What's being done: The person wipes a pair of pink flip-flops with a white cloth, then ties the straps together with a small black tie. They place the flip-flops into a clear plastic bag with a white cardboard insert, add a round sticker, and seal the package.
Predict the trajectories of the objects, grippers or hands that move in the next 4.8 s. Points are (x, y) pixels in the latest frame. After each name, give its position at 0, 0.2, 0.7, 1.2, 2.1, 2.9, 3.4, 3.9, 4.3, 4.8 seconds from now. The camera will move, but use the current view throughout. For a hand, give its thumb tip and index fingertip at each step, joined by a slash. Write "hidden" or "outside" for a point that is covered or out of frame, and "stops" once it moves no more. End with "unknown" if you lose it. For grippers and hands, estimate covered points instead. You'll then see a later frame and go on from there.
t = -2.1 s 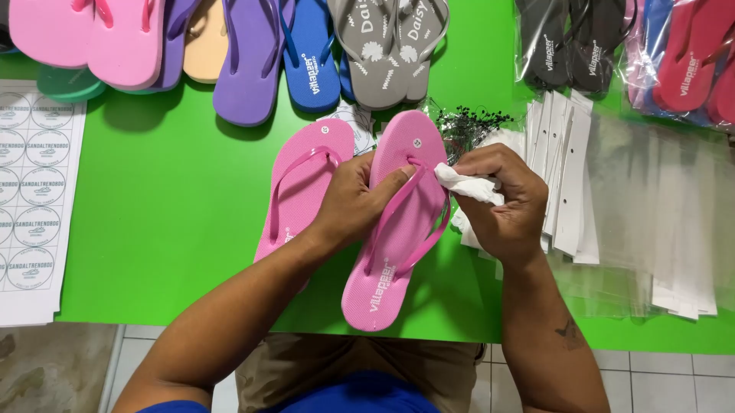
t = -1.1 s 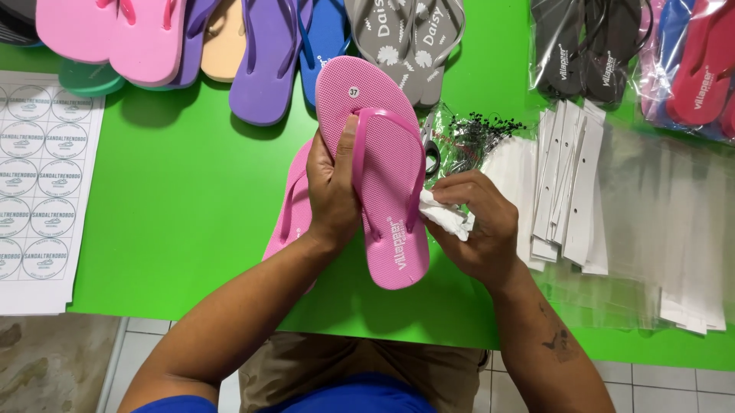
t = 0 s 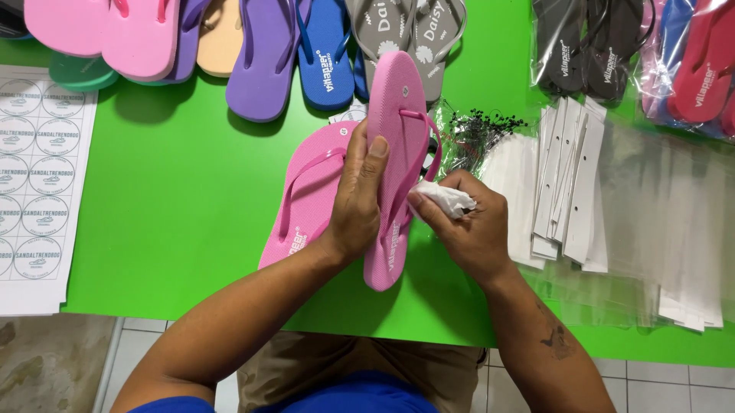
pink flip-flop: (394, 172) (403, 184) (413, 197) (393, 170) (410, 185) (410, 176) (423, 195) (426, 216) (418, 214) (419, 224)
white cloth: (444, 198) (457, 189) (464, 187) (432, 203) (454, 187) (468, 206) (484, 190) (515, 162) (491, 172) (517, 158)
left hand: (376, 147)/(383, 109) (401, 155)/(413, 117) (416, 162)/(430, 134) (374, 146)/(386, 109) (411, 155)/(412, 119) (416, 154)/(398, 111) (431, 165)/(423, 118) (431, 191)/(454, 164) (424, 177)/(448, 157) (444, 197)/(453, 163)
right hand: (411, 200)/(430, 204) (430, 177)/(455, 188) (445, 169)/(467, 182) (417, 197)/(422, 188) (449, 206)/(439, 180) (439, 213)/(453, 202) (452, 187)/(472, 184) (491, 155)/(505, 156) (476, 174)/(480, 171) (503, 159)/(518, 144)

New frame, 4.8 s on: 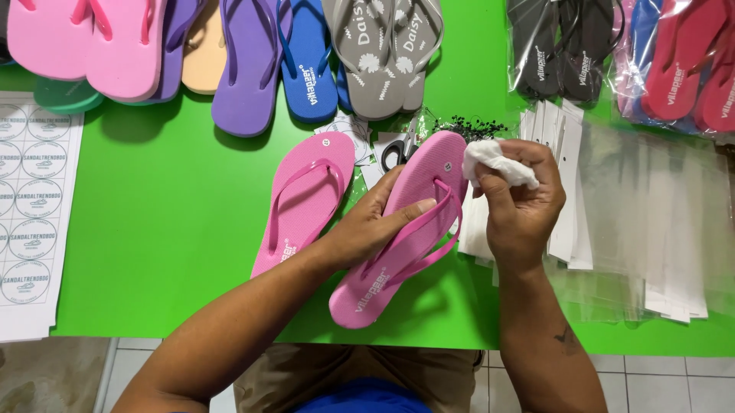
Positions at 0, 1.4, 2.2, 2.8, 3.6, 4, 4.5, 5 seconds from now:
pink flip-flop: (407, 231) (399, 239) (402, 233) (402, 234) (404, 218) (399, 207) stops
white cloth: (497, 163) (455, 170) (470, 168) (459, 187) (473, 171) (475, 172) (492, 157) (466, 166)
left hand: (428, 203)/(436, 170) (426, 213)/(433, 178) (429, 210)/(437, 172) (422, 222)/(432, 179) (411, 205)/(419, 158) (404, 189)/(406, 150) (404, 187)/(404, 157) (405, 179)/(401, 156)
right hand: (484, 165)/(498, 150) (427, 178)/(448, 140) (446, 165)/(459, 153) (435, 185)/(445, 171) (447, 170)/(463, 158) (447, 171)/(461, 161) (474, 147)/(490, 145) (448, 164)/(456, 159)

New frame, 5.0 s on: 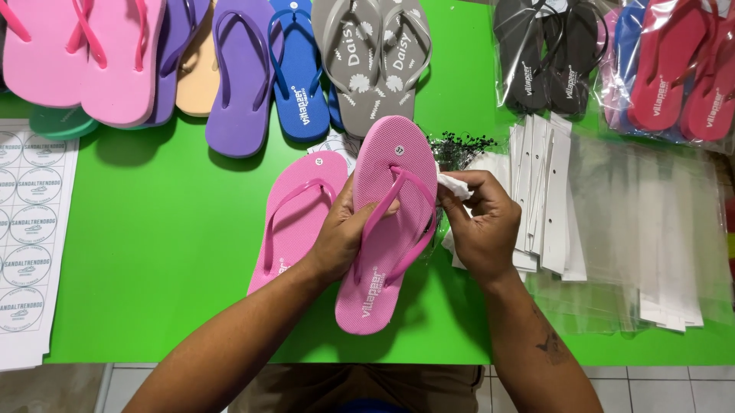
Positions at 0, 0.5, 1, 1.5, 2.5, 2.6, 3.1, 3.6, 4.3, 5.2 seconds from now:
pink flip-flop: (387, 225) (387, 226) (389, 233) (397, 232) (398, 218) (393, 214) (398, 205) (386, 188) (383, 177) (362, 154)
white cloth: (454, 186) (459, 181) (447, 187) (451, 183) (426, 204) (414, 217) (432, 196) (403, 232) (391, 238) (396, 233)
left hand: (394, 201)/(390, 178) (390, 202)/(390, 170) (383, 191)/(403, 157) (389, 198)/(408, 167) (389, 191)/(396, 151) (384, 186)/(392, 146) (375, 184)/(392, 159) (367, 179)/(391, 158) (339, 179)/(368, 167) (321, 156)/(397, 170)
right hand: (437, 185)/(444, 179) (444, 183)/(448, 187) (433, 188)/(444, 177) (432, 188)/(444, 172) (414, 200)/(420, 191) (400, 214)/(403, 204) (420, 200)/(434, 187) (388, 236)/(396, 218) (380, 243)/(385, 225) (380, 236)/(390, 221)

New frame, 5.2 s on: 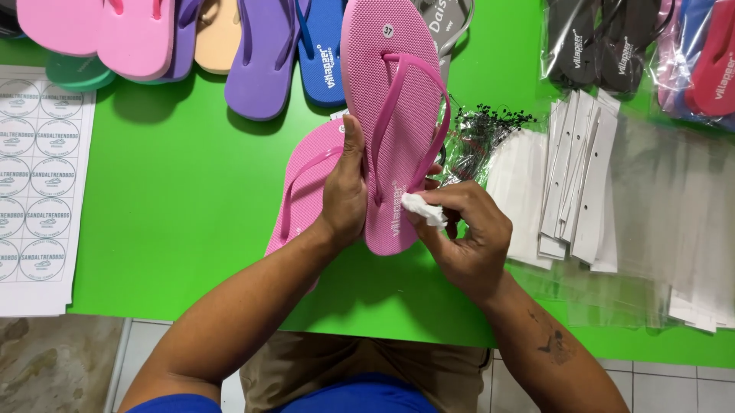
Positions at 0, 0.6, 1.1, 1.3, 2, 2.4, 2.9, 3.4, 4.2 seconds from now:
pink flip-flop: (395, 119) (378, 108) (384, 125) (400, 136) (406, 149) (407, 150) (418, 164) (429, 177) (439, 195)
white cloth: (424, 209) (398, 253) (465, 183) (466, 185) (455, 200) (439, 191) (488, 165) (480, 168) (515, 151)
left hand: (350, 119)/(432, 140) (318, 105)/(414, 122) (332, 111)/(409, 109) (389, 129)/(407, 124) (419, 167)/(421, 150) (405, 194)/(415, 148) (415, 209)/(433, 166) (423, 217)/(444, 174) (429, 233)/(456, 193)
right hand: (407, 211)/(419, 195) (385, 252)/(389, 237) (450, 181)/(463, 171) (450, 184)/(456, 176) (436, 198)/(449, 192) (423, 192)/(434, 174) (473, 163)/(489, 154) (468, 166)/(481, 157) (499, 149)/(518, 143)

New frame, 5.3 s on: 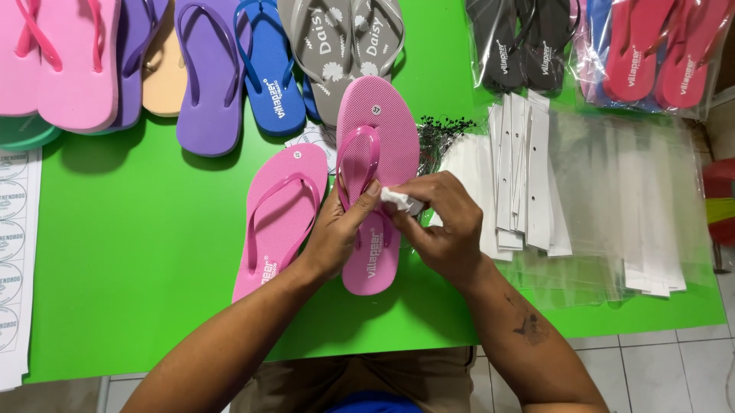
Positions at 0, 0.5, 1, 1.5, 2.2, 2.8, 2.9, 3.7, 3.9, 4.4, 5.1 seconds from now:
pink flip-flop: (376, 185) (407, 239) (402, 234) (394, 231) (386, 210) (375, 194) (371, 189) (341, 154) (354, 162) (324, 145) (267, 145)
white cloth: (401, 202) (500, 133) (490, 140) (483, 138) (475, 147) (450, 165) (442, 172) (407, 232) (421, 201) (403, 219) (365, 254)
left hand: (377, 185)/(385, 167) (409, 264)/(416, 249) (403, 244)/(409, 237) (398, 239)/(399, 233) (395, 219)/(390, 220) (371, 173)/(387, 174) (375, 192)/(374, 184) (346, 154)/(341, 153) (364, 162)/(358, 157) (327, 144)/(322, 143) (263, 131)/(260, 135)
right hand: (387, 201)/(393, 190) (491, 135)/(489, 125) (478, 143)/(480, 133) (470, 141)/(470, 130) (462, 148)/(470, 138) (435, 165)/(445, 155) (423, 174)/(437, 162) (393, 244)/(396, 226) (408, 211)/(414, 190) (387, 225)/(391, 206) (351, 251)/(362, 243)

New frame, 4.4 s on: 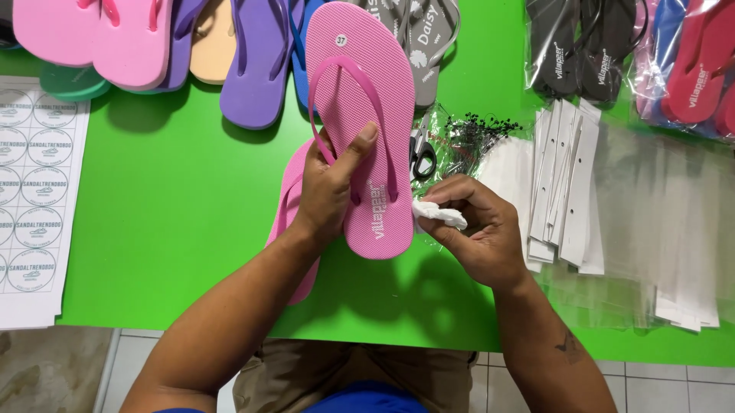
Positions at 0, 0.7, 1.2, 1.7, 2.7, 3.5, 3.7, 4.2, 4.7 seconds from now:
pink flip-flop: (367, 130) (310, 123) (310, 121) (308, 114) (385, 273) (366, 284) (370, 277) (384, 267) (387, 266)
white cloth: (439, 215) (394, 245) (413, 219) (431, 209) (501, 161) (465, 170) (483, 169) (497, 177) (495, 172)
left hand: (372, 129)/(365, 127) (310, 108)/(305, 112) (310, 100)/(306, 106) (338, 128)/(326, 118) (437, 215)/(434, 218) (430, 218)/(426, 229) (424, 206)/(420, 217) (419, 183)/(413, 196) (420, 180)/(415, 193)
right hand: (421, 218)/(428, 200) (380, 241)/(393, 234) (404, 218)/(420, 212) (421, 209)/(433, 201) (482, 165)/(488, 160) (461, 180)/(451, 174) (478, 178)/(470, 170) (475, 179)/(486, 168) (478, 170)/(490, 162)

